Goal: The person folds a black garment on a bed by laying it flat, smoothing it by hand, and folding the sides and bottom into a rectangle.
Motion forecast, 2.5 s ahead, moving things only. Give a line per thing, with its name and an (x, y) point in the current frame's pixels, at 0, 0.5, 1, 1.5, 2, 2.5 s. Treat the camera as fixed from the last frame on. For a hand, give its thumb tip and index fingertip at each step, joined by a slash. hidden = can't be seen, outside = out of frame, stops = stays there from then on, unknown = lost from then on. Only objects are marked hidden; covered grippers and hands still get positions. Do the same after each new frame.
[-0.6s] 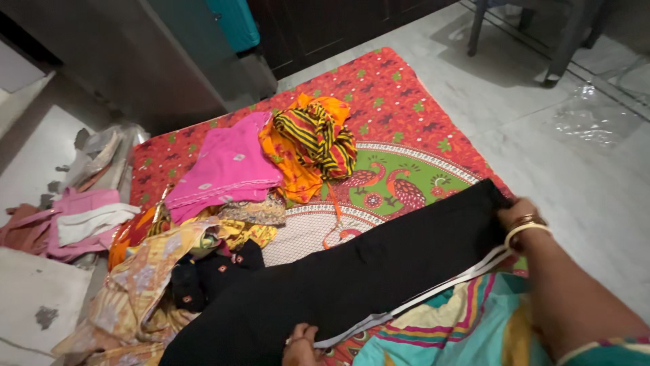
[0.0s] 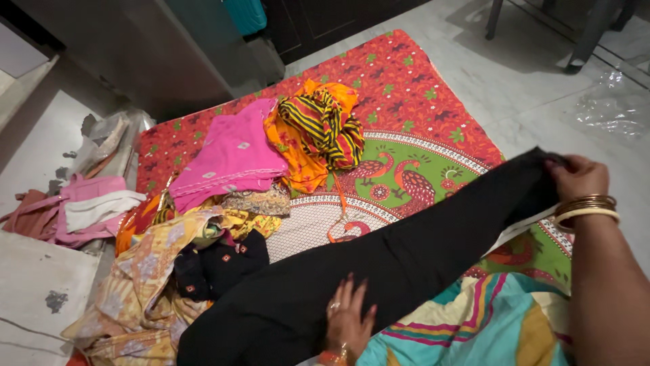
black pants with side stripe: (340, 277) (362, 282) (358, 277) (327, 294) (301, 308) (309, 303)
left hand: (369, 308)/(360, 281) (346, 251)/(349, 241) (425, 278)/(414, 245) (351, 259)/(373, 248) (342, 284)/(322, 260) (343, 305)/(338, 281)
right hand: (549, 166)/(556, 164) (565, 180)/(572, 177) (562, 181)/(568, 178) (434, 214)/(422, 200) (412, 234)/(413, 223) (451, 290)/(458, 281)

